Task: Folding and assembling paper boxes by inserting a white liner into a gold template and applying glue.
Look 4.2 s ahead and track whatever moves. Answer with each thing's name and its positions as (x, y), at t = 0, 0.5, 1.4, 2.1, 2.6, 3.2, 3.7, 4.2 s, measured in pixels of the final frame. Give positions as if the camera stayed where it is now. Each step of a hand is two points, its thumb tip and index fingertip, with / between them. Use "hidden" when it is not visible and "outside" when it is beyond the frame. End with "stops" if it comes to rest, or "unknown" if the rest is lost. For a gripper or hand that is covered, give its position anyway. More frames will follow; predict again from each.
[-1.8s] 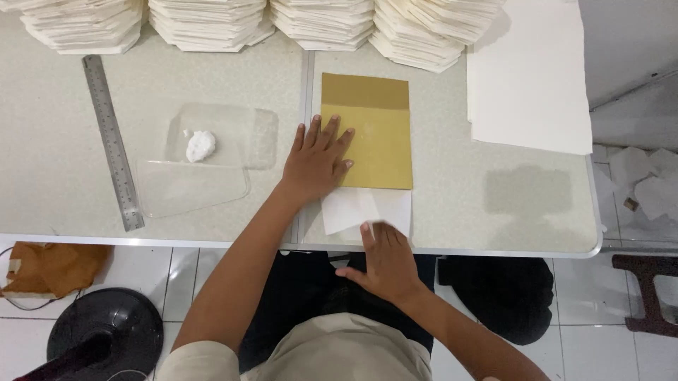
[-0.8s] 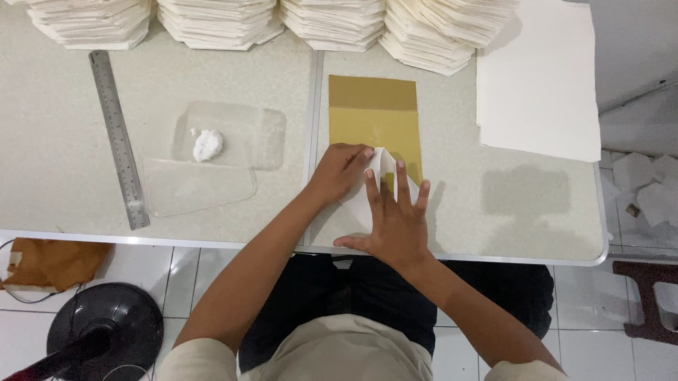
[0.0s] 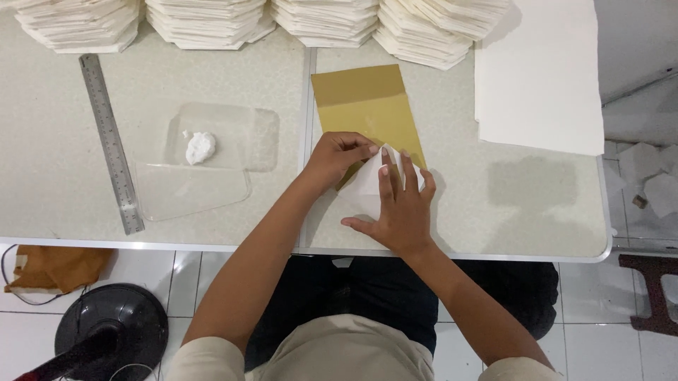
gold cardboard template: (366, 122) (365, 120) (367, 121) (370, 120) (372, 119) (378, 115) (373, 112) (368, 111)
left hand: (379, 146)/(383, 146) (380, 142)/(385, 149) (371, 146)/(360, 153) (370, 146)/(366, 151) (372, 142)/(368, 147) (373, 159)/(361, 134) (369, 148)/(362, 132) (363, 133)/(355, 134)
right hand: (341, 221)/(376, 164) (341, 218)/(384, 158) (376, 170)/(399, 124) (382, 158)/(401, 117) (382, 151)/(395, 116) (377, 177)/(404, 134) (367, 214)/(391, 169) (364, 183)/(387, 131)

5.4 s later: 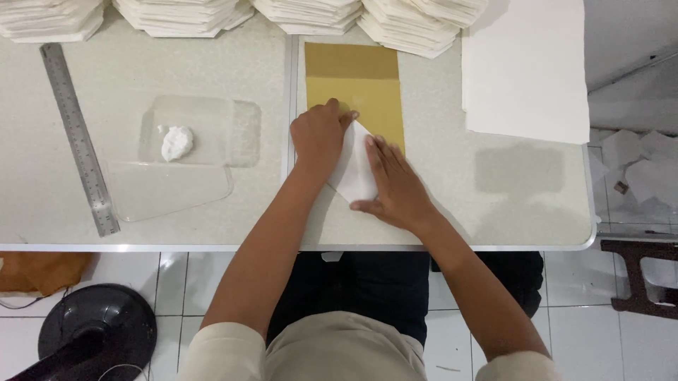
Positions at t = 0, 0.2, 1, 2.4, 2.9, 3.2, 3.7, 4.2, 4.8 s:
folded white paper liner: (357, 162) (355, 165) (360, 166) (354, 169) (354, 197) (364, 163) (349, 182) (352, 168) (353, 168)
left hand: (350, 116)/(335, 120) (349, 117)/(334, 119) (351, 115)/(335, 119) (336, 162)/(324, 136) (340, 151)/(330, 124) (348, 154)/(332, 122) (345, 153)/(331, 121) stops
right hand: (347, 209)/(366, 141) (341, 207)/(357, 136) (368, 247)/(368, 189) (362, 162)/(370, 122) (318, 148)/(318, 111) (171, 188)/(164, 139) (310, 162)/(323, 110) (349, 167)/(356, 131) (353, 195)/(361, 151)

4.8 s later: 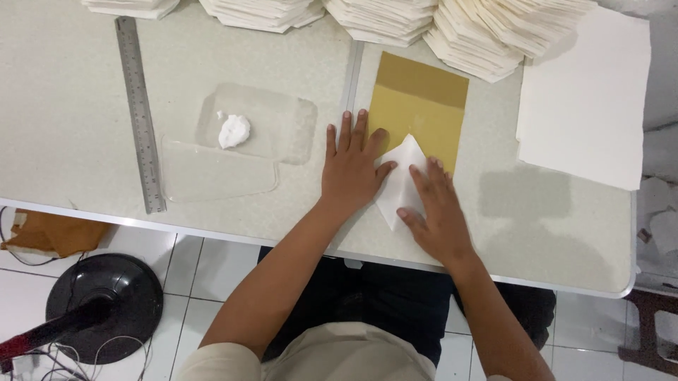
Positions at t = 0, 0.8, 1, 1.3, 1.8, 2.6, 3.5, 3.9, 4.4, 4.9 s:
gold cardboard template: (417, 114) (420, 131) (420, 134) (423, 140) (419, 145) (414, 145) (416, 147) (418, 146) (417, 151) (411, 162)
folded white paper liner: (402, 182) (401, 201) (399, 205) (398, 213) (396, 221) (395, 226) (392, 226) (402, 225) (402, 230) (395, 237)
left hand: (393, 162)/(382, 136) (380, 172)/(379, 166) (380, 178)/(383, 170) (382, 184)/(387, 180) (389, 197)/(389, 192) (394, 206)/(387, 185) (394, 206)/(386, 182) (396, 209)/(396, 189) (391, 229)/(387, 210) (379, 262)/(387, 224)
right hand: (398, 209)/(412, 166) (424, 187)/(444, 143) (422, 189)/(438, 147) (426, 197)/(430, 152) (401, 199)/(422, 153) (396, 220)/(413, 161) (394, 254)/(393, 219) (410, 249)/(433, 196) (406, 264)/(419, 210) (395, 267)/(406, 231)

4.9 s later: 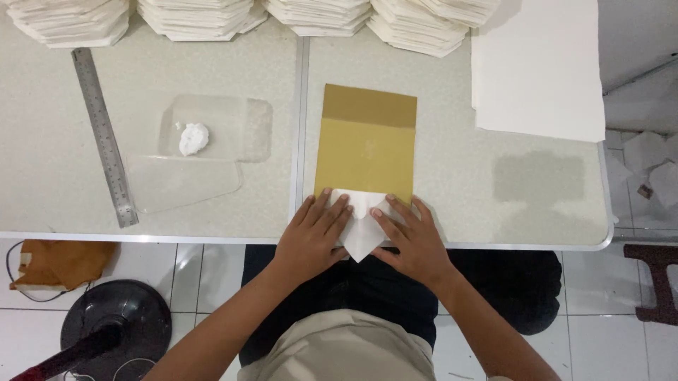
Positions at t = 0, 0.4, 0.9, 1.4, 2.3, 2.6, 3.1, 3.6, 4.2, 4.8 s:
gold cardboard template: (367, 145) (361, 149) (357, 148) (355, 147) (352, 145) (353, 144) (351, 148) (349, 130) (346, 134) (385, 171)
folded white paper liner: (362, 220) (362, 217) (359, 216) (361, 217) (360, 215) (359, 225) (361, 228) (353, 198) (359, 200) (356, 219)
left hand: (352, 247)/(353, 208) (355, 241)/(354, 234) (353, 225)/(348, 226) (350, 225)/(346, 227) (343, 228)/(339, 196) (346, 227)/(341, 214) (345, 245)/(342, 238) (353, 204)/(342, 196) (354, 203)/(336, 157) (347, 216)/(332, 145)
right hand: (367, 249)/(370, 211) (367, 241)/(367, 226) (366, 223)/(364, 190) (360, 214)/(373, 171) (369, 227)/(391, 172) (368, 222)/(385, 176) (370, 245)/(378, 197) (365, 166)/(363, 134) (388, 157)/(397, 123) (409, 96)/(432, 59)

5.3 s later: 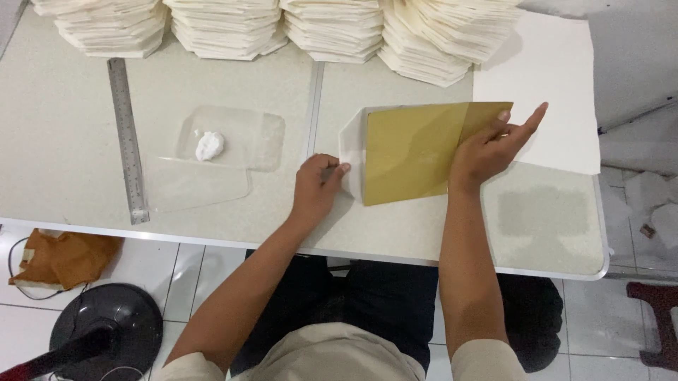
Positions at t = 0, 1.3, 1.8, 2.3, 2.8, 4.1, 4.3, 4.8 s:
gold cardboard template: (432, 151) (391, 181) stops
folded white paper liner: (353, 157) (387, 200) (374, 201) (374, 200) (374, 200) (369, 186) (371, 177) (383, 18)
left hand: (345, 164)/(343, 169) (358, 155)/(355, 128) (352, 152)/(349, 127) (343, 153)/(348, 127) (349, 149)/(344, 131) (338, 132)/(334, 152) (346, 132)/(337, 142) outside
right hand: (507, 115)/(545, 108) (447, 113)/(457, 90) (391, 97)/(383, 95) (384, 110)/(398, 85) (379, 113)/(391, 93) (405, 101)/(417, 79) (404, 100)/(419, 75) (435, 94)/(447, 79)

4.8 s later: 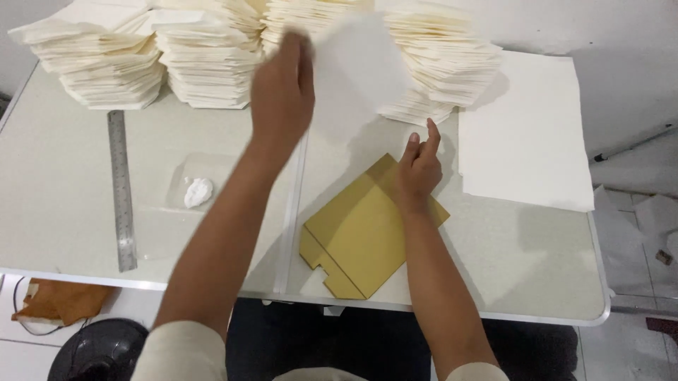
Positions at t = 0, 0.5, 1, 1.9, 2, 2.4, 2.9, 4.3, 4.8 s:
gold cardboard template: (371, 224) (371, 224) (371, 224) (371, 224) (371, 224) (371, 224) (367, 243) (345, 224) (346, 223)
right hand: (417, 137)/(429, 122) (468, 142)/(481, 130) (518, 61)/(521, 61) (493, 48)/(517, 49) (505, 48)/(525, 52) (488, 101)/(513, 100) (362, 217)/(386, 177) (459, 192)/(502, 155) (484, 188)/(503, 156)

